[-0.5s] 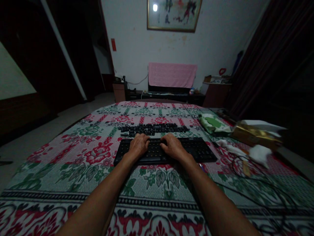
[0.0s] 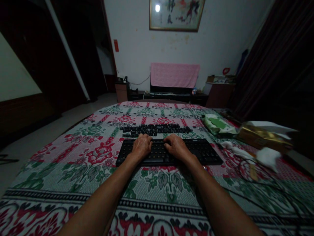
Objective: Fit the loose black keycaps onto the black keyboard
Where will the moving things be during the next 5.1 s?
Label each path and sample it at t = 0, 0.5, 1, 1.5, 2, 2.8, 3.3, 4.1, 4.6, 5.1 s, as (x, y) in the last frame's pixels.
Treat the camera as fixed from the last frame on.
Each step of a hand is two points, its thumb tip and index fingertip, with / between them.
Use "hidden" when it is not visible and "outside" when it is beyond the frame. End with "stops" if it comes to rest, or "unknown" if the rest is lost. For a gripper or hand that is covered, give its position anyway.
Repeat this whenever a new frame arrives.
black keycap: hidden hidden hidden (156, 133) (164, 151) (164, 151) stops
left hand: (153, 142)/(153, 140) (153, 135)/(154, 133) (157, 134)/(156, 134) (157, 133)/(157, 133) (163, 154)/(163, 154) (164, 152)/(162, 154) (164, 153)/(163, 154) (166, 155)/(162, 156) stops
right hand: (166, 144)/(165, 142) (165, 145)/(163, 142) (165, 145)/(164, 142) (167, 144)/(164, 142) (170, 144)/(165, 143) (168, 152)/(167, 155) stops

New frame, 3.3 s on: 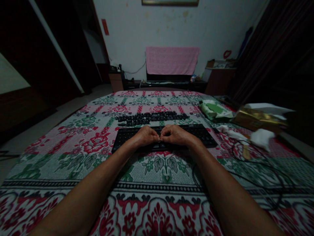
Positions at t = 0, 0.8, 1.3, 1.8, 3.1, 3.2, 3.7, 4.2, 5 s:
left hand: (160, 139)/(159, 141) (161, 141)/(158, 143) (160, 141)/(156, 142) (161, 141)/(156, 142) (152, 136)/(151, 138) stops

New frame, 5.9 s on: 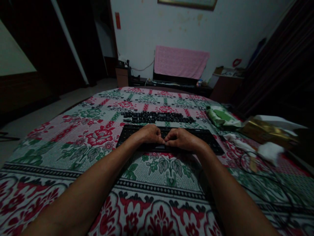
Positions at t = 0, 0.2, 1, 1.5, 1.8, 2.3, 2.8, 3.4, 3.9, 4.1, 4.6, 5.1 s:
black keycap: hidden hidden hidden hidden hidden hidden hidden hidden (168, 138) (166, 140) (166, 127) (167, 129)
left hand: (164, 142)/(159, 140) (165, 143)/(159, 141) (164, 144)/(159, 141) (163, 142)/(161, 141) (164, 144)/(164, 143) (164, 143)/(161, 145) (164, 144)/(162, 145) (162, 142)/(164, 142) (162, 142)/(169, 142) (162, 142)/(166, 142) (166, 128)/(165, 132) (166, 131)/(164, 133)
right hand: (169, 143)/(166, 143) (169, 143)/(166, 143) (168, 144)/(166, 144) (170, 141)/(166, 143) (173, 134)/(169, 135) (174, 135)/(169, 137) (173, 136)/(169, 137) (173, 136)/(169, 137) (173, 136)/(170, 138) (173, 136)/(169, 137) (170, 129)/(167, 127) (170, 130)/(167, 128)

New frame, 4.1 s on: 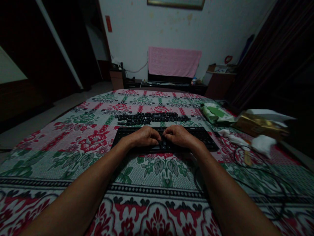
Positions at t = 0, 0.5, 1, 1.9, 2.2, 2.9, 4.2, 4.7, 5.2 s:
black keycap: (161, 140) (160, 128) (161, 129) (159, 140) (160, 141) stops
left hand: (157, 143)/(161, 143) (160, 129)/(159, 132) (160, 132)/(159, 134) (158, 141)/(159, 139) (158, 146)/(158, 143) (158, 142)/(158, 144) stops
right hand: (168, 136)/(164, 138) (163, 129)/(161, 127) (164, 131)/(161, 129) (165, 134)/(163, 134) (165, 138)/(163, 141) (163, 141)/(161, 143) stops

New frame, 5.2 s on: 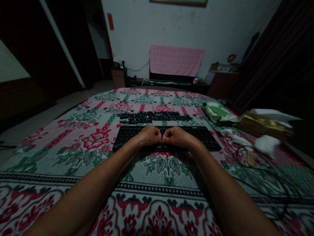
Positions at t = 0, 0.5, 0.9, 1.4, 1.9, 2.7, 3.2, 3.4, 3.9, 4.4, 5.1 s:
black keycap: hidden hidden hidden hidden (150, 121) (159, 123) (161, 127) (160, 129) (161, 132) (160, 139) (160, 141)
left hand: (160, 140)/(160, 141) (144, 127)/(144, 125) (144, 127)/(145, 126) (148, 120)/(149, 119) (150, 121)/(151, 122) (159, 124)/(157, 125) (160, 128)/(160, 128) (159, 131)/(161, 129) (160, 136)/(163, 134) (158, 143)/(162, 141) (159, 144)/(161, 141)
right hand: (165, 140)/(165, 142) (159, 148)/(158, 139) (158, 152)/(156, 141) (167, 133)/(166, 133) (169, 136)/(167, 135) (161, 125)/(160, 122) (162, 129)/(160, 128) (163, 131)/(161, 131) (164, 134)/(162, 133) (165, 132)/(163, 133) (163, 140)/(163, 143)

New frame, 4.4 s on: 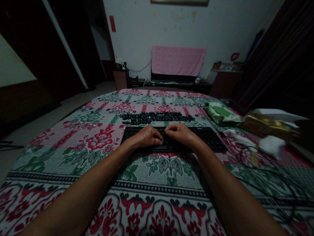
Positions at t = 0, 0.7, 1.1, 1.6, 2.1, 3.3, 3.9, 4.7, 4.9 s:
left hand: (160, 143)/(164, 141) (161, 144)/(163, 142) (162, 141)/(162, 143) (162, 141)/(162, 143) (161, 142)/(162, 143) (160, 141)/(161, 142) (159, 142)/(161, 141) (139, 129)/(141, 128) (138, 130)/(140, 128)
right hand: (167, 132)/(165, 134) (165, 140)/(166, 143) (165, 141)/(165, 143) (165, 141)/(165, 144) (165, 141)/(165, 143) (164, 139)/(165, 142) (165, 139)/(165, 141) (155, 131)/(155, 128) (155, 131)/(155, 127)

